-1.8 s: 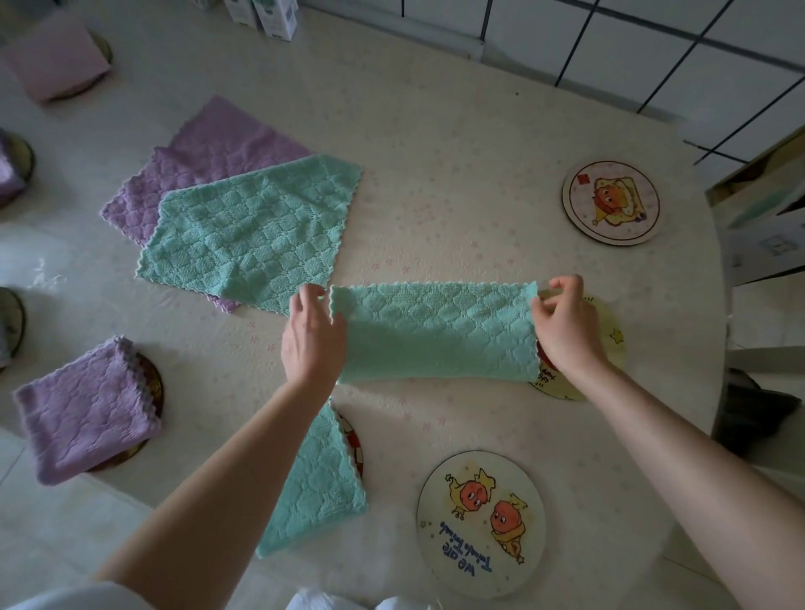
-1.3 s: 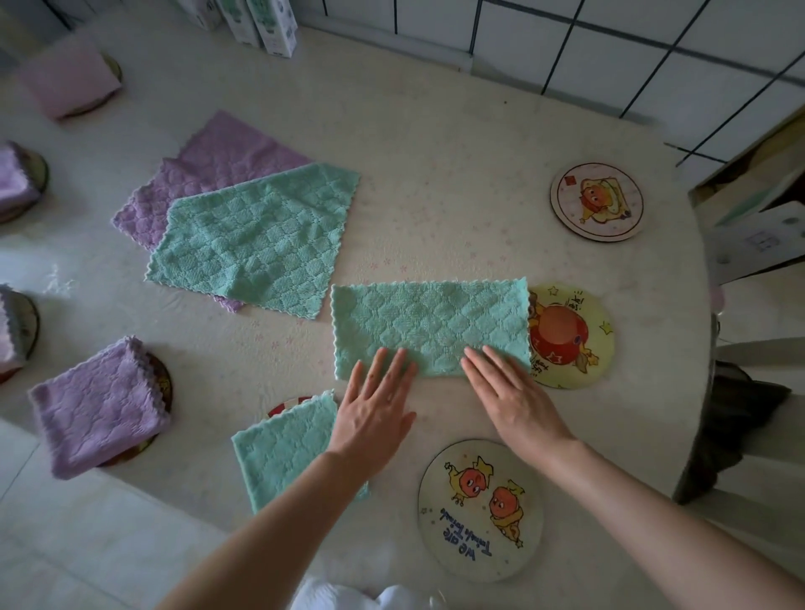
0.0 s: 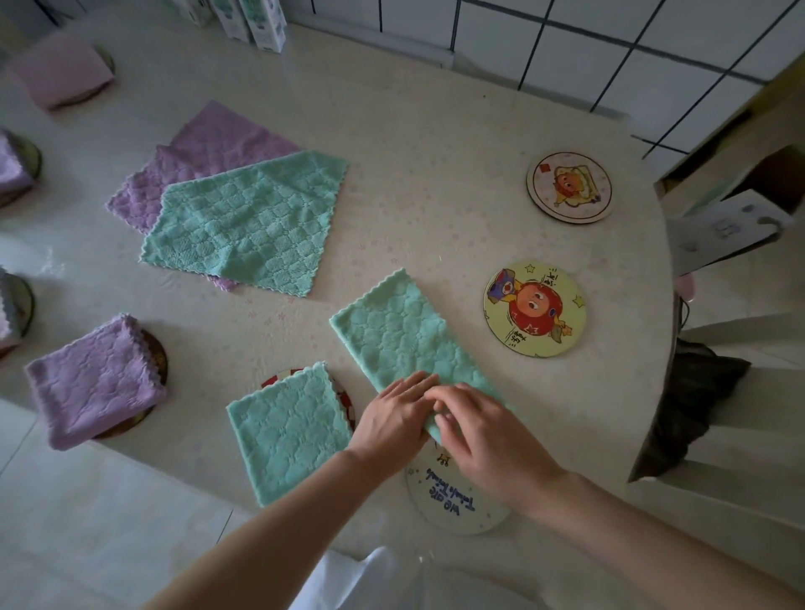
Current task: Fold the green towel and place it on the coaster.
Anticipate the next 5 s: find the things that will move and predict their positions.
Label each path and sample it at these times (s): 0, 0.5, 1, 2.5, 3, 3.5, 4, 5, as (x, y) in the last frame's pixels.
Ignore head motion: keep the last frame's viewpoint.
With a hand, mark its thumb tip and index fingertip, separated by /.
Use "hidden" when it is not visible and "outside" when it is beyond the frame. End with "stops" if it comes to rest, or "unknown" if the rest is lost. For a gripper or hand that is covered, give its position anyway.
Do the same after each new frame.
mint green towel: (415, 356) (418, 375) (411, 362) (410, 357) (410, 350) (399, 351) (406, 356) (453, 414)
left hand: (439, 410)/(447, 388) (404, 420)/(409, 406) (376, 345)/(372, 366) (358, 330)/(352, 328) (350, 328)/(348, 328) (391, 386)/(394, 348) (386, 362)/(375, 320) (411, 409)/(407, 400)
right hand: (438, 416)/(424, 396) (492, 422)/(450, 391) (443, 346)/(464, 356) (422, 303)/(429, 303) (418, 291)/(429, 293) (433, 362)/(421, 332) (440, 363)/(427, 327) (514, 420)/(520, 409)

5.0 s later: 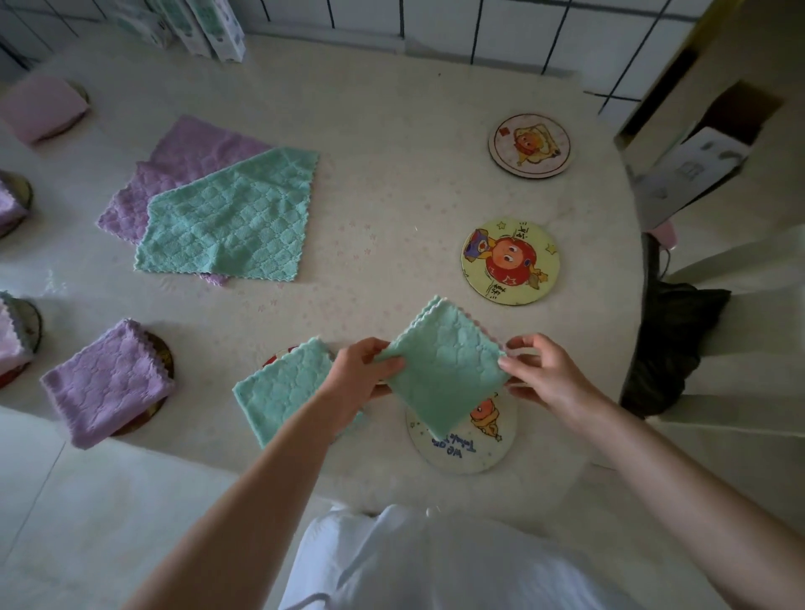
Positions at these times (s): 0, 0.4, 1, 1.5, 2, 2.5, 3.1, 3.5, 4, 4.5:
mint green towel: (444, 366) (464, 414) (462, 399) stops
green and pink two-sided towel: (233, 219) (233, 219) (233, 219) (233, 219) (228, 216) (225, 213) (222, 141) (284, 84) (405, 262) (411, 276)
left hand: (402, 364)/(398, 357) (416, 403)/(416, 395) (391, 393)/(395, 374) (253, 296)/(265, 278) (252, 283)/(254, 265) (254, 278)/(254, 264) (117, 141)/(139, 125) (154, 72)/(167, 34) (346, 336)/(361, 308) (353, 339)/(356, 332)
right hand: (498, 359)/(504, 350) (520, 415)/(520, 414) (509, 379)/(508, 362) (350, 279)/(349, 280) (307, 262)/(290, 263) (289, 253)/(277, 252) (269, 71)/(259, 62) (370, 22)/(352, 2) (520, 272)/(497, 263) (509, 265)/(505, 270)

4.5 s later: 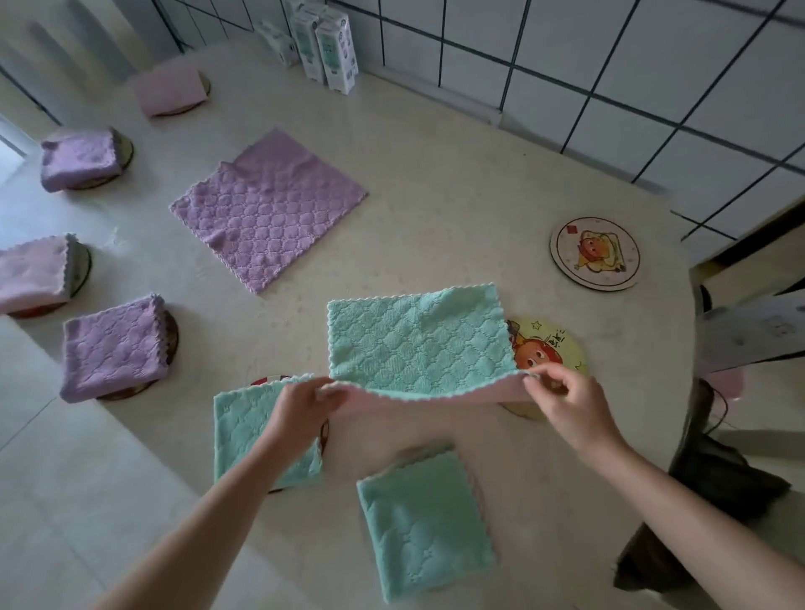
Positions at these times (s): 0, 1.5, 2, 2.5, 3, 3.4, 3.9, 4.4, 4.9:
green and pink two-sided towel: (423, 350) (419, 328) (417, 328) (417, 330) (419, 323) (416, 360) (409, 410) (396, 377) (393, 362)
left hand: (342, 394)/(348, 387) (321, 321)/(316, 316) (416, 405)/(416, 357) (377, 411)/(359, 364) (364, 391)/(354, 341) (433, 418)/(434, 383) (387, 457)/(409, 434) (374, 406)/(374, 412) (368, 363)/(373, 380)
right hand: (526, 377)/(520, 382) (508, 294)/(510, 282) (487, 381)/(450, 349) (513, 374)/(495, 356) (518, 369)/(496, 358) (446, 424)/(433, 411) (497, 414)/(435, 398) (463, 404)/(436, 389) (423, 343)/(450, 353)

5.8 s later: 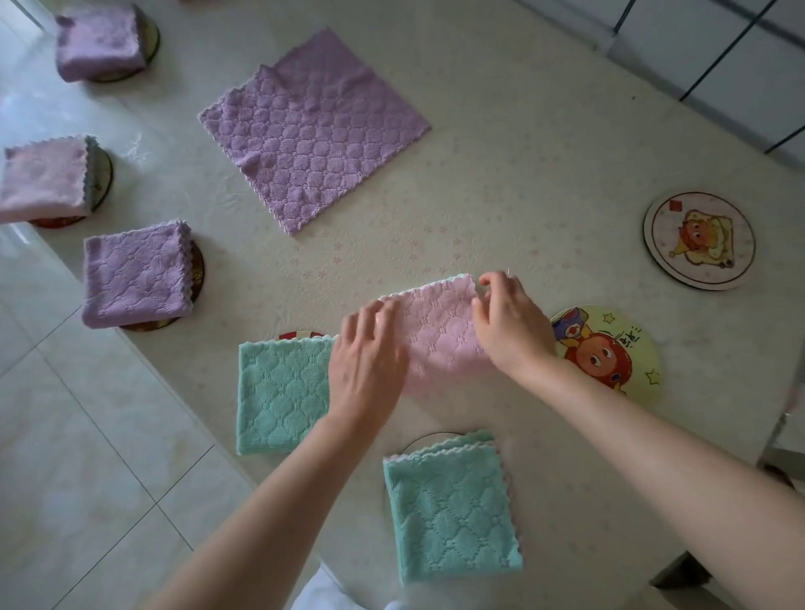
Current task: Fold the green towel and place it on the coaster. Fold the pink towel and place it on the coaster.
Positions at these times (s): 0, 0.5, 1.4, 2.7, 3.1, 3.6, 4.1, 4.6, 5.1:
green and pink two-sided towel: (436, 332) (434, 333) (475, 335) (596, 365) stops
purple and grey two-sided towel: (313, 128) (313, 128) (313, 128) (313, 128) (313, 128) (309, 123) (317, 114) (390, 189) (424, 300)
left hand: (404, 340)/(394, 297) (420, 361)/(404, 301) (426, 320)/(427, 307) (426, 277)/(441, 261) (329, 225)/(340, 204) (307, 225)/(309, 199) (295, 198)/(300, 195) (318, 264)/(326, 260) (325, 350)/(324, 355)
right hand: (480, 295)/(485, 285) (469, 349)/(468, 311) (529, 368)/(537, 374) (595, 319)/(588, 286) (478, 192)/(455, 180) (411, 147)/(390, 140) (416, 119)/(413, 129) (504, 235)/(488, 226) (546, 350)/(537, 342)

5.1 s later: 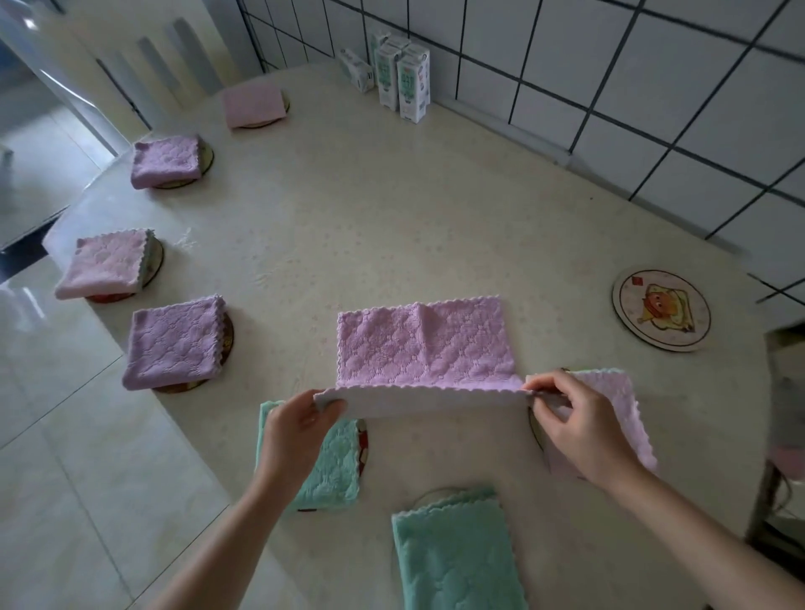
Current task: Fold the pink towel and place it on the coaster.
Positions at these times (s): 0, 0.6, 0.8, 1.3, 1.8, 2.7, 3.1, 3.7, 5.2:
purple and grey two-sided towel: (428, 358) (424, 347) (424, 344) (424, 344) (424, 340) (423, 328) (414, 345) (433, 380) (421, 353)
left hand: (341, 405)/(341, 408) (345, 331)/(345, 332) (347, 329)/(350, 330) (348, 315)/(345, 326) (411, 407)/(410, 361) (392, 375)/(364, 337) (429, 412)/(438, 384) (403, 424)/(429, 400) (380, 344)/(401, 370)
right hand: (536, 402)/(527, 394) (492, 306)/(490, 301) (488, 303)/(490, 302) (494, 296)/(495, 292) (489, 384)/(458, 362) (490, 371)/(462, 349) (439, 390)/(430, 371) (506, 405)/(459, 374) (431, 312)/(441, 296)

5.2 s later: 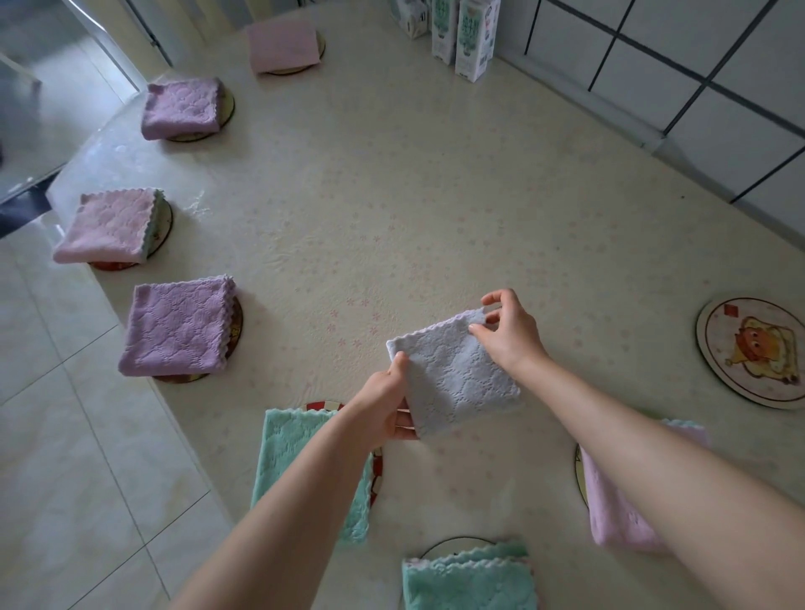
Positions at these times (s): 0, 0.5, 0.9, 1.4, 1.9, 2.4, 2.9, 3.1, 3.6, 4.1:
purple and grey two-sided towel: (454, 371) (455, 371) (455, 373) (453, 375) (534, 366) (730, 363) (776, 351) (773, 350) (765, 349) (774, 345)
left hand: (407, 357)/(427, 387) (437, 398)/(444, 359) (411, 363)/(411, 353) (402, 350)/(396, 339) (483, 338)/(481, 326) (667, 319)/(670, 313) (725, 312)/(706, 293) (714, 308)/(704, 294) (697, 316)/(698, 307) (696, 329)/(695, 327)
right hand: (471, 323)/(484, 304) (481, 382)/(489, 353) (508, 384)/(527, 375) (493, 390)/(513, 385) (590, 397)/(601, 393) outside outside outside outside outside

